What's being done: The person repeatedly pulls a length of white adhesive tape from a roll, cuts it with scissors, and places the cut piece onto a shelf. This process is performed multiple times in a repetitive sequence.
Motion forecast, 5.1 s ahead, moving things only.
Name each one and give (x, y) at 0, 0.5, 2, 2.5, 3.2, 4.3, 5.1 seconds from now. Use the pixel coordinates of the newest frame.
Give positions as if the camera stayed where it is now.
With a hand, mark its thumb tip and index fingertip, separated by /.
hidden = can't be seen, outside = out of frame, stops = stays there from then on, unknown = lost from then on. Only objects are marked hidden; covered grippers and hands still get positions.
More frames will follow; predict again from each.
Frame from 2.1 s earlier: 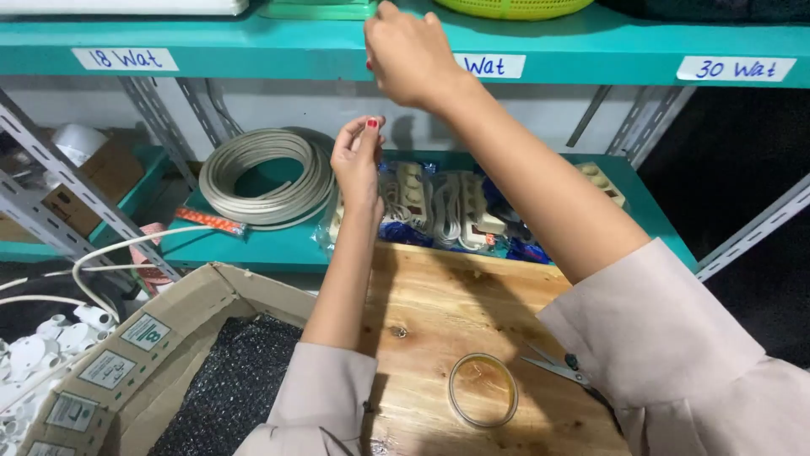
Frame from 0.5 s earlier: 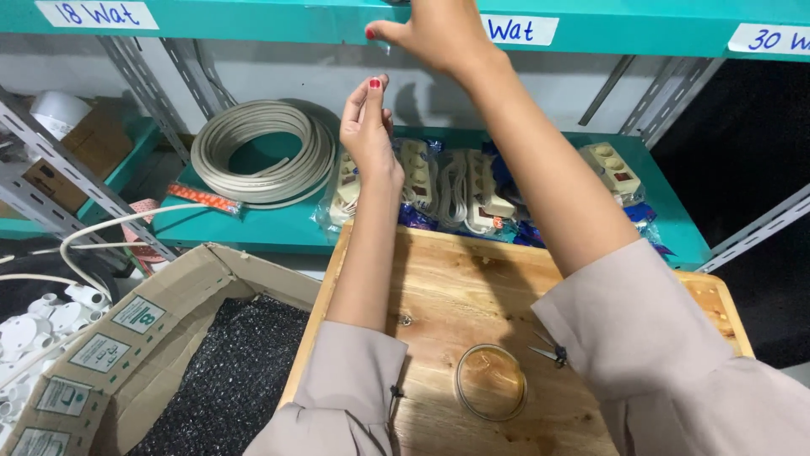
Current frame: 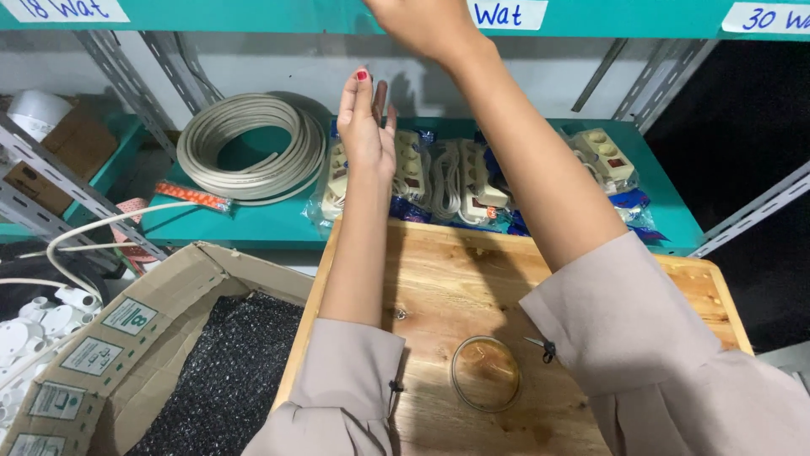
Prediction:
roll of adhesive tape: (485, 374) (485, 374) (491, 344) (503, 350) (517, 346) (502, 362) (494, 368)
left hand: (364, 77)/(360, 71) (393, 168)/(390, 154) (523, 390)/(491, 296) (531, 400)/(503, 303) (525, 397)/(499, 300) (529, 417)/(503, 318) (520, 407)/(489, 331)

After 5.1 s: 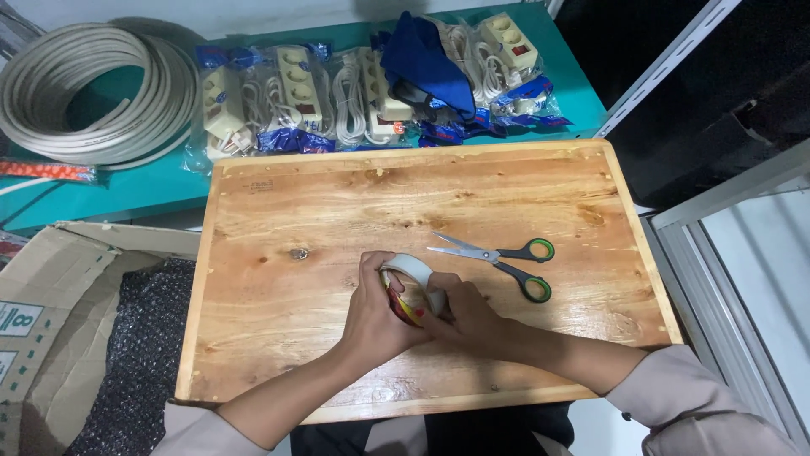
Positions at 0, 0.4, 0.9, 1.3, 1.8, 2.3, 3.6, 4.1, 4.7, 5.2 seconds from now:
roll of adhesive tape: (410, 289) (410, 291) (410, 293) (414, 332) (407, 341) (406, 346) (405, 336) (403, 337) (412, 302) (411, 293)
left hand: (430, 320)/(393, 256) (435, 323)/(392, 257) (434, 322)/(392, 255) (404, 373)/(443, 323) (378, 340)/(400, 356) (376, 341)/(394, 356) (377, 327)/(411, 323) (378, 314)/(421, 332) (437, 343)/(436, 288) (424, 322)/(411, 251)
right hand: (421, 307)/(429, 290) (424, 305)/(426, 291) (425, 307)/(427, 292) (434, 338)/(415, 301) (413, 364)/(435, 345) (405, 374)/(438, 357) (415, 357)/(445, 337) (442, 319)/(423, 317) (444, 300)/(442, 291) (441, 299)/(430, 286)

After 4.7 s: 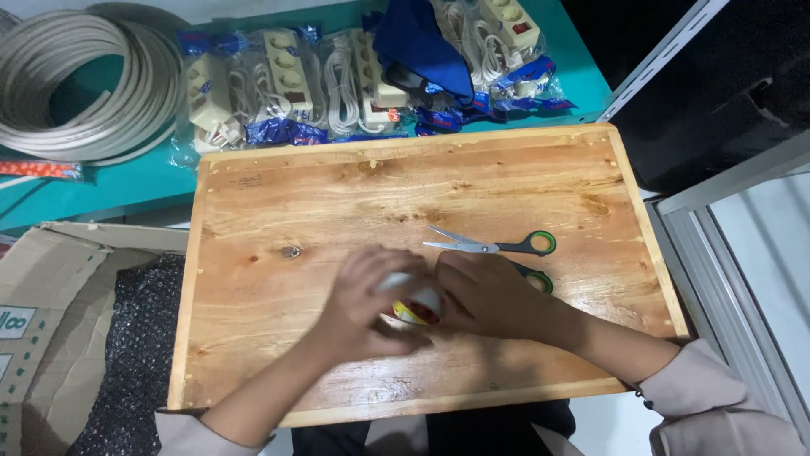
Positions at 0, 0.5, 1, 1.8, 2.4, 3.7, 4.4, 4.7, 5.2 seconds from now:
roll of adhesive tape: (410, 300) (407, 291) (411, 299) (424, 331) (410, 334) (396, 316) (394, 318) (396, 324) (395, 327)
scissors with black and green handles: (491, 248) (491, 248) (491, 248) (491, 248) (491, 248) (493, 248) (512, 238) (475, 297) (454, 300)
left hand: (436, 343)/(434, 286) (422, 321)/(408, 247) (423, 316)/(429, 276) (440, 358)/(441, 292) (425, 352)/(455, 282) (413, 336)/(415, 258) (413, 335)/(406, 261) (416, 342)/(414, 272) (411, 338)/(418, 272)
right hand: (443, 297)/(441, 287) (440, 296)/(429, 282) (451, 303)/(451, 306) (482, 303)/(470, 303) (468, 284)/(470, 291) (536, 288)/(523, 250) (557, 270)/(524, 238) (525, 335)/(472, 284) (503, 322)/(461, 285)

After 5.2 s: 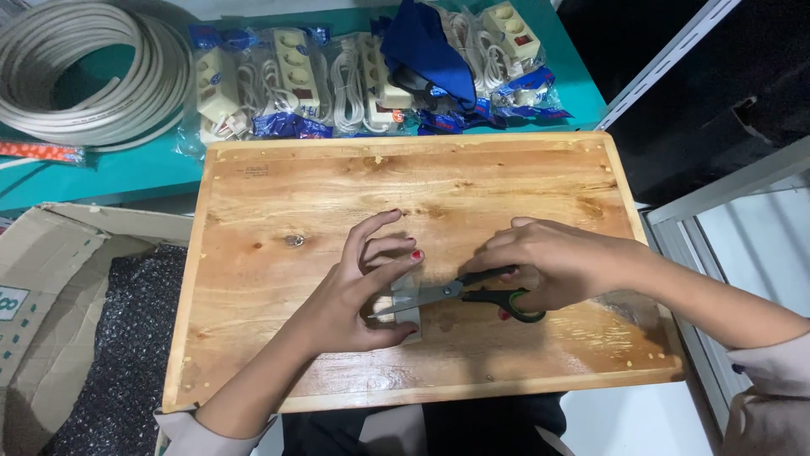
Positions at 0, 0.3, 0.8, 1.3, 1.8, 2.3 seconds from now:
roll of adhesive tape: (402, 308) (402, 307) (402, 297) (406, 287) (410, 292) (413, 307)
scissors with black and green handles: (456, 290) (460, 293) (487, 247) (492, 223) stops
cut piece of clear tape: hidden hidden (400, 243) (411, 225) (431, 258) (418, 230)
left hand: (414, 325)/(425, 258) (416, 329)/(425, 261) (409, 322)/(408, 231) (419, 298)/(416, 218) (430, 302)/(436, 259) (411, 240)/(425, 221)
right hand: (503, 312)/(463, 276) (507, 312)/(466, 284) (529, 279)/(502, 228) (529, 251)/(525, 225) (429, 269)/(407, 254) (424, 217)/(423, 223)

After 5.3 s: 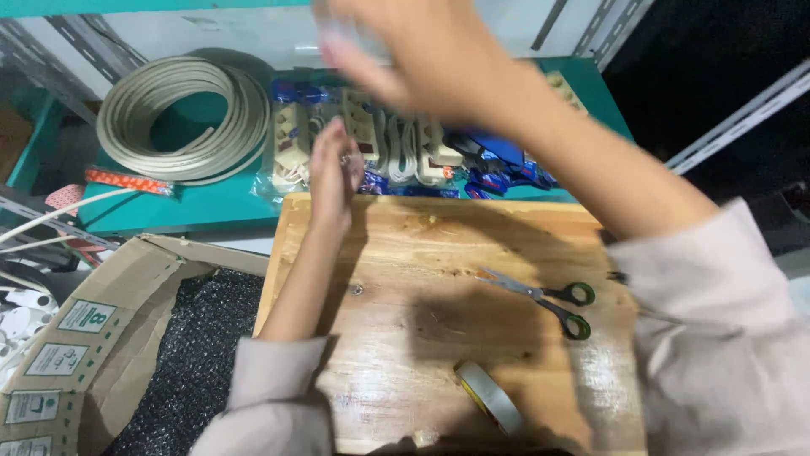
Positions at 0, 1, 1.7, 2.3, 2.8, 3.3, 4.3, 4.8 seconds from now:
roll of adhesive tape: (489, 398) (488, 288) (479, 267) (478, 261) (481, 259) (483, 260) (479, 257) (498, 260)
left hand: (340, 128)/(350, 130) (493, 300)/(450, 229) (485, 297)/(438, 225) (487, 290)/(453, 226) (487, 287)/(453, 228) (484, 287)/(453, 229) (478, 283)/(440, 221) (483, 280)/(470, 230)

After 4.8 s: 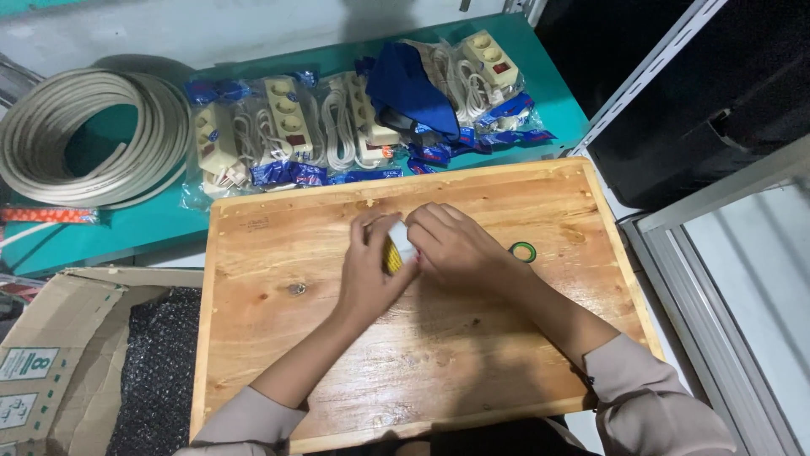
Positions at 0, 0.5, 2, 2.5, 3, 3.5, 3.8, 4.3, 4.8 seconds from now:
roll of adhesive tape: (400, 247) (409, 273) (412, 301) (406, 292) stops
scissors with black and green handles: (499, 255) (499, 255) (499, 255) (479, 259) (481, 263) (499, 264) (463, 273) stops
left hand: (420, 264)/(400, 215) (429, 288)/(420, 253) (427, 328)/(437, 258) (416, 308)/(430, 239) (416, 307)/(430, 236) (412, 303)/(428, 228) (411, 307)/(430, 235) (412, 309)/(434, 241) (412, 311)/(436, 242)
right hand: (418, 241)/(419, 245) (426, 247)/(431, 249) (427, 258)/(445, 250) (512, 289)/(511, 262) (516, 273)/(508, 260) (532, 305)/(509, 267) (511, 299)/(481, 271) (509, 293)/(473, 277) (514, 286)/(478, 275)

